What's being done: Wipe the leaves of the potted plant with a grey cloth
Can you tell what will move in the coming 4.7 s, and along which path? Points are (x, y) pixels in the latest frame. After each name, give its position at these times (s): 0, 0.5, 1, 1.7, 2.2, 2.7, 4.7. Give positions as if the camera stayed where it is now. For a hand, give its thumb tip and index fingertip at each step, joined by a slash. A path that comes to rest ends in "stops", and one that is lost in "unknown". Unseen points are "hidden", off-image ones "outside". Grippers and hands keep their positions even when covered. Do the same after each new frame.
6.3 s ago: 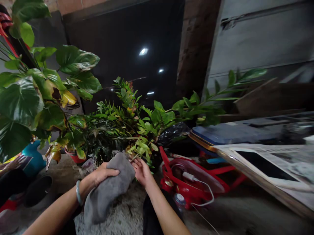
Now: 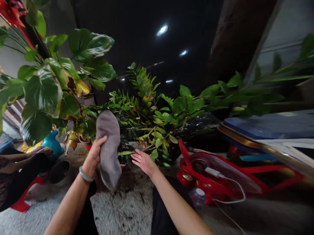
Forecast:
grey cloth: (109, 150) (117, 144) (120, 135) (114, 170) (107, 171) (97, 155) (110, 144)
left hand: (108, 139)/(109, 138) (116, 135)/(118, 135) (118, 128)/(120, 129) (115, 154)/(115, 151) (106, 153)/(108, 155) (94, 141)/(97, 141) (107, 133)/(109, 133)
right hand: (136, 150)/(135, 150) (139, 146)/(136, 149) (141, 148)/(138, 149) (139, 148)/(135, 149) (139, 149)/(136, 149) (139, 149)/(136, 150) (145, 149)/(142, 150)

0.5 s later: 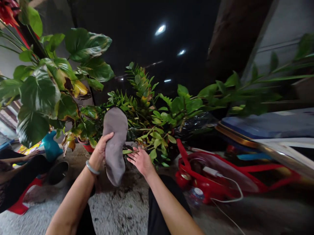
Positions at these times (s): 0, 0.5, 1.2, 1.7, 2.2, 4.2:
grey cloth: (115, 145) (118, 137) (112, 171) (105, 173) (95, 156) (108, 145)
left hand: (114, 136)/(115, 136) (116, 129)/(118, 130) (113, 155)/(113, 152) (104, 154)/(107, 156) (92, 142)/(95, 142) (104, 134)/(107, 134)
right hand: (138, 147)/(135, 149) (140, 149)/(136, 149) (137, 148)/(133, 149) (138, 150)/(134, 150) (138, 150)/(134, 150) (143, 150)/(140, 151)

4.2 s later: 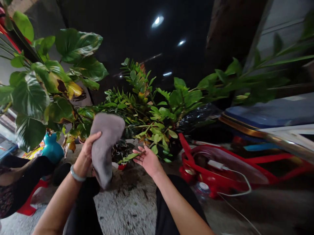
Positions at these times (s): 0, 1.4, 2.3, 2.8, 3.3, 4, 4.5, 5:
grey cloth: (104, 146) (121, 177) (112, 141) (107, 151) (91, 154) (90, 148) (92, 151) (97, 158)
left hand: (100, 135)/(103, 135) (127, 169)/(128, 167) (112, 134)/(112, 131) (105, 142)/(106, 139) (87, 145)/(89, 144) (86, 138)/(88, 138) (86, 144)/(89, 142) (92, 151)/(95, 149)

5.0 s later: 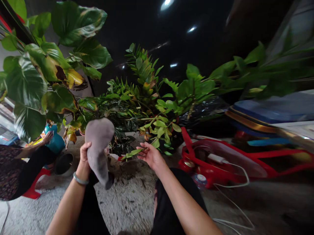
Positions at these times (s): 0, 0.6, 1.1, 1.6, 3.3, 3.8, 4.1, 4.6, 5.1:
grey cloth: (99, 150) (114, 138) (120, 173) (127, 127) (156, 146) (149, 145) (143, 181) (134, 161) (123, 161)
left hand: (93, 143)/(96, 141) (111, 133)/(113, 132) (127, 161)/(128, 157) (123, 122)/(125, 117) (160, 145)/(157, 142) (154, 142)/(152, 140) (150, 182)/(149, 177) (138, 144)/(136, 144) (125, 143)/(125, 144)
right hand: (144, 145)/(141, 145) (146, 148)/(144, 147) (152, 145)/(151, 143) (154, 139)/(149, 141) unknown

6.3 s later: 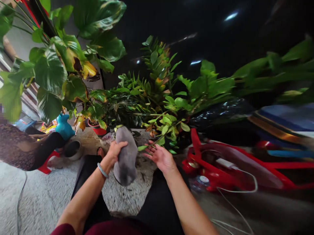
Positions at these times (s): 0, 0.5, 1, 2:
grey cloth: (126, 156) (130, 173) (122, 146) hidden
left hand: (129, 143)/(127, 143) (133, 158)/(133, 157) (124, 138)/(121, 137) unknown
right hand: (154, 146)/(150, 142) (153, 148)/(151, 146) (149, 149)/(147, 147) (144, 151)/(140, 149)

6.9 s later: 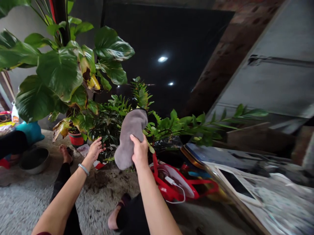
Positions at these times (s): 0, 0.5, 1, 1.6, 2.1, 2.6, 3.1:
grey cloth: (130, 138) (130, 146) (126, 149) (125, 136) (125, 152) (124, 155) (127, 164)
left hand: (102, 142)/(102, 138) (101, 143)/(102, 139) (103, 146)/(103, 143) (96, 144)/(101, 144) (94, 143)/(102, 143) (94, 144)/(101, 144) (97, 144)/(103, 144)
right hand: (129, 137)/(133, 133) (130, 140)/(133, 135) (129, 139)/(130, 136) (124, 131)/(127, 127) (126, 140)/(126, 135) (124, 144)/(126, 138) (130, 149)/(130, 145)

